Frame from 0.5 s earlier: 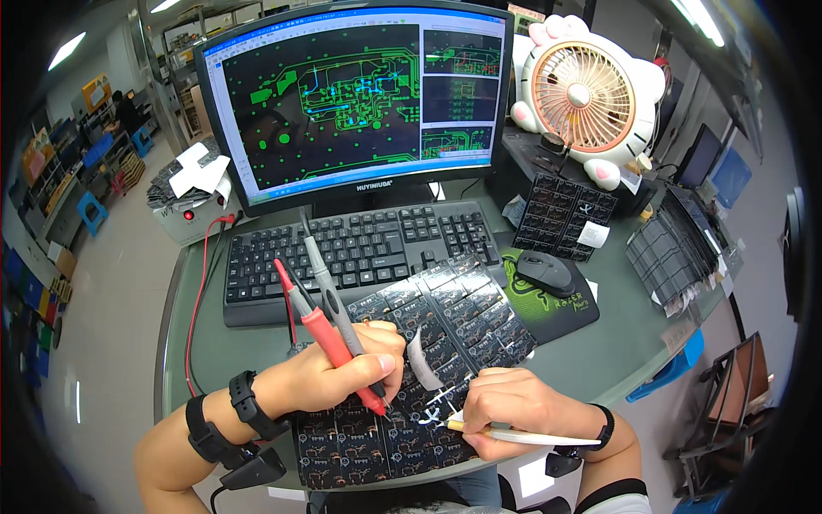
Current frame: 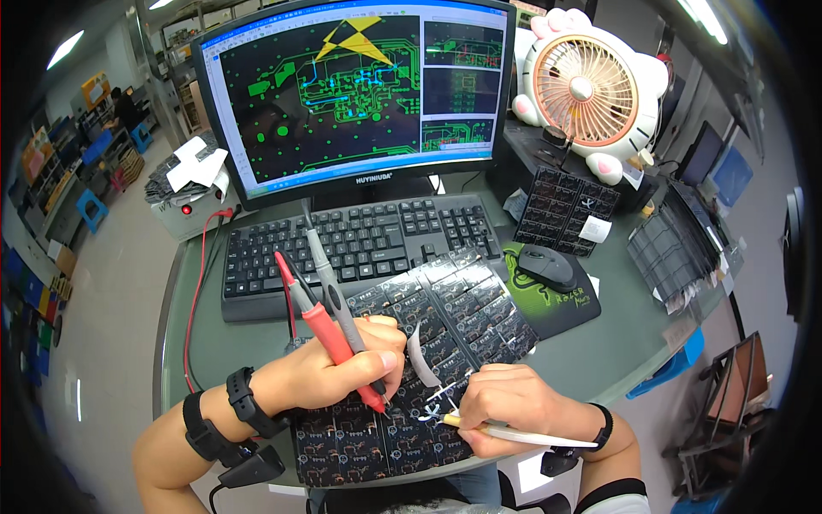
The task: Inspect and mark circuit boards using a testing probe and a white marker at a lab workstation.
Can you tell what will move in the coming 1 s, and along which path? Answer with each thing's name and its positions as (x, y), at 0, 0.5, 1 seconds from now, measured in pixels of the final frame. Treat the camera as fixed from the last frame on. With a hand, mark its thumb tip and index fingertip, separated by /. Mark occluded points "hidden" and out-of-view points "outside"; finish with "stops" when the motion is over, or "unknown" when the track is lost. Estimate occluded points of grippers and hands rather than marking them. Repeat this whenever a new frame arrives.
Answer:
black circuit board panel with paper tag: (430, 342) (436, 291) (565, 189)
red and gray test probes: (335, 330) (275, 334) (248, 277)
slim white pen: (520, 434) (584, 308) (633, 235)
left hand: (396, 359)/(382, 395) (364, 380)/(361, 397) (315, 304)/(345, 347)
right hand: (467, 430)/(479, 424) (557, 271)/(550, 242) (610, 200)/(609, 206)

